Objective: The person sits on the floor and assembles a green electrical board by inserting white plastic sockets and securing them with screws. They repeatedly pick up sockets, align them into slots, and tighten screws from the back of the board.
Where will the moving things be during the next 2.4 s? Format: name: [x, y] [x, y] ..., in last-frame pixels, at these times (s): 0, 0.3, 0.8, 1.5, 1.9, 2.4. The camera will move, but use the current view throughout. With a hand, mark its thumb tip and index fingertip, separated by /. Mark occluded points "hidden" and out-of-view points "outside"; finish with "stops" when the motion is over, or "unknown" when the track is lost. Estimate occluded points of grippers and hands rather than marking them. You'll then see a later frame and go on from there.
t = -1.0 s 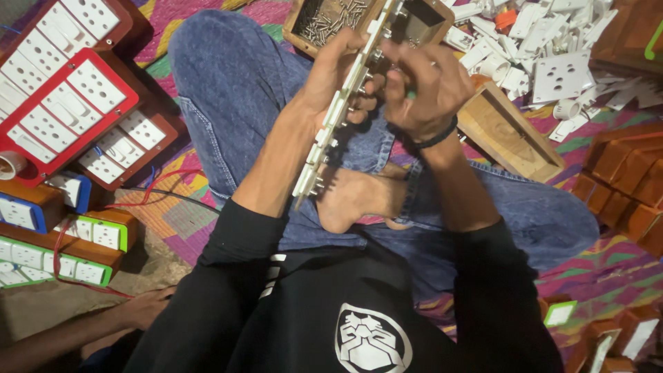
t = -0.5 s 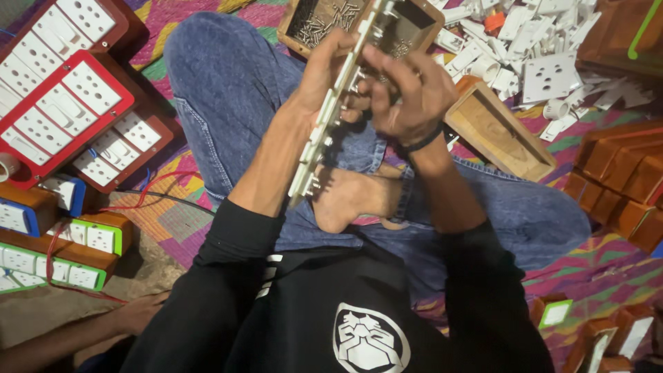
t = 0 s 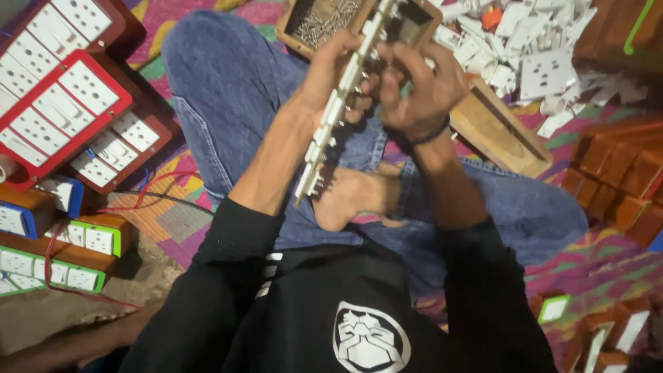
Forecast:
green electrical board with white sockets: [344, 91] [346, 87] [296, 73] [291, 22] [310, 33] [306, 49]
left hand: [355, 37]/[376, 64] [354, 33]/[374, 65] [276, 2]/[307, 10] [294, 19]/outside [311, 40]/outside [311, 59]/outside
right hand: [385, 76]/[399, 49] [380, 79]/[397, 49] [356, 29]/[360, 2] [354, 9]/[361, 2] [331, 31]/[331, 27] [344, 49]/[356, 42]

